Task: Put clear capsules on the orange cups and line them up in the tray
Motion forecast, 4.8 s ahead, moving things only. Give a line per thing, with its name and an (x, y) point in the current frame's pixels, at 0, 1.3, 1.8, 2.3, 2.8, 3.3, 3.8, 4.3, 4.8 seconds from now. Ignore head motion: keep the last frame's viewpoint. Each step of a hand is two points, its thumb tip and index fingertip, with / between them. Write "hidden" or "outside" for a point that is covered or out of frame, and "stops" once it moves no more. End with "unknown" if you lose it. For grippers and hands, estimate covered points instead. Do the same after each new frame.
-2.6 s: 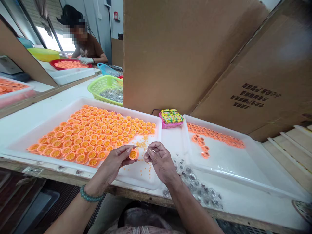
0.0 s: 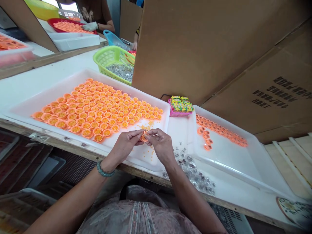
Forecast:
orange cup: (144, 137) (147, 137) (174, 132) (188, 138) (199, 142) stops
orange cup: hidden hidden hidden hidden hidden (128, 127) (134, 127) (133, 127) (140, 131)
left hand: (145, 134)/(146, 131) (152, 142)/(148, 132) (155, 146)/(148, 129) (156, 148)/(156, 144) (109, 118)/(109, 116) (119, 119)/(122, 118) (131, 125)/(134, 121) (132, 125)/(131, 125) (140, 130)/(139, 123)
right hand: (146, 134)/(147, 134) (149, 137)/(148, 136) (183, 133)/(180, 133) unknown

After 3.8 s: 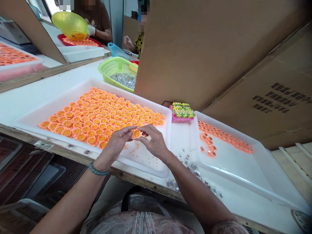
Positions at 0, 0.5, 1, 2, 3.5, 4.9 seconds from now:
orange cup: (137, 134) (136, 134) (143, 138) (148, 142) (147, 138) (148, 143)
left hand: (134, 132)/(137, 128) (135, 132)/(134, 132) (143, 137)/(142, 130) (150, 141)/(149, 137) (147, 135)/(148, 132) (154, 144)/(150, 139)
right hand: (138, 137)/(136, 131) (140, 136)/(138, 128) (149, 138)/(147, 133) (170, 147)/(167, 147) (152, 140)/(153, 138) (150, 143)/(150, 141)

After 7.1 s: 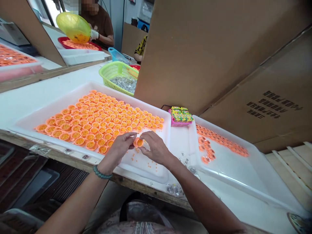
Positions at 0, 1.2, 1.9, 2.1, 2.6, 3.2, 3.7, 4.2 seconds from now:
orange cup: (138, 142) (146, 141) (148, 145) (150, 144) (150, 146) (149, 144) (148, 142) (151, 146)
clear capsule: hidden hidden hidden (175, 146) (159, 147) (156, 147) stops
left hand: (138, 136)/(139, 134) (150, 140)/(149, 139) (151, 142)/(149, 143) (155, 148)/(152, 142) (156, 152)/(154, 144) (154, 149)/(152, 143) (154, 147)/(150, 141) (156, 151)/(155, 143)
right hand: (142, 146)/(139, 141) (148, 145)/(145, 141) (180, 149)/(176, 145) (180, 147)/(177, 141) (161, 147)/(160, 144) (158, 146)/(158, 144) (155, 148)/(157, 144) (158, 145)/(158, 143)

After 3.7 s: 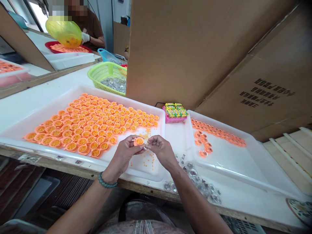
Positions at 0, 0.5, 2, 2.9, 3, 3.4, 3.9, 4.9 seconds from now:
orange cup: (139, 141) (143, 145) (144, 150) (143, 148) (146, 148) (147, 150) (172, 146) (201, 142)
left hand: (145, 145)/(142, 139) (148, 150)/(147, 142) (149, 154)/(154, 147) (150, 151)/(150, 142) (150, 151)/(148, 137) (152, 155)/(147, 137) (155, 157)/(147, 136) (153, 153)/(150, 146)
right hand: (147, 146)/(149, 142) (149, 143)/(149, 141) (149, 154)/(142, 145) (147, 156)/(145, 146) (149, 155)/(149, 143) (148, 151)/(146, 148) (176, 146)/(174, 144) (201, 146)/(197, 144)

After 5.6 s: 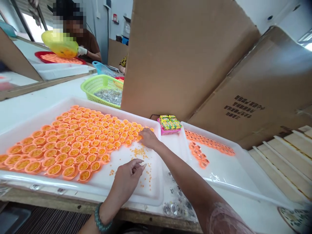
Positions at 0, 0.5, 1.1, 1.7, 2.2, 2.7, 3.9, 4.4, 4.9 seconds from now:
orange cup: (139, 137) (134, 152) (136, 157) (138, 163) (140, 159) (138, 164) (140, 166) (141, 164) (143, 164)
clear capsule: hidden hidden hidden hidden hidden hidden (172, 168) (155, 162) (147, 163)
left hand: (144, 165)/(144, 162) (131, 152)/(132, 146) (135, 154)/(135, 150) (138, 155)/(139, 160) (139, 158)/(140, 155) (142, 159)/(140, 161) (145, 161)/(142, 163) (147, 162)/(142, 159) (149, 168)/(147, 160)
right hand: (139, 141)/(139, 137) (136, 156)/(134, 148) (144, 172)/(136, 160) (143, 166)/(138, 158) (141, 165)/(139, 164) (171, 171)/(166, 166) (170, 169)/(168, 166) (158, 167)/(154, 160) (149, 166)/(149, 163)

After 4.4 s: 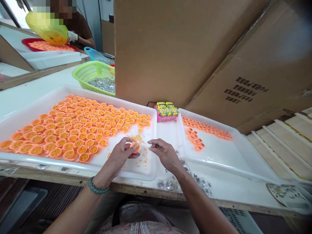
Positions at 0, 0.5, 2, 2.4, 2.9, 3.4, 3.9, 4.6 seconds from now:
orange cup: (135, 146) (137, 147) (136, 146) (136, 148) (137, 145) (139, 149) (140, 147) (153, 147)
clear capsule: (149, 145) (141, 145) (137, 146) (137, 147) (137, 144) (139, 148) (141, 147) (154, 147)
left hand: (140, 144)/(136, 143) (142, 149)/(142, 143) (139, 147)/(142, 140) (141, 149)/(143, 142) (142, 150)/(138, 137) (144, 154)/(139, 136) (142, 151)/(142, 140) (144, 152)/(139, 137)
right hand: (152, 149)/(148, 143) (143, 148)/(143, 145) (138, 152)/(138, 142) (139, 154)/(134, 144) (143, 148)/(141, 139) (141, 150)/(139, 148) (140, 155)/(141, 142) (153, 150)/(154, 139)

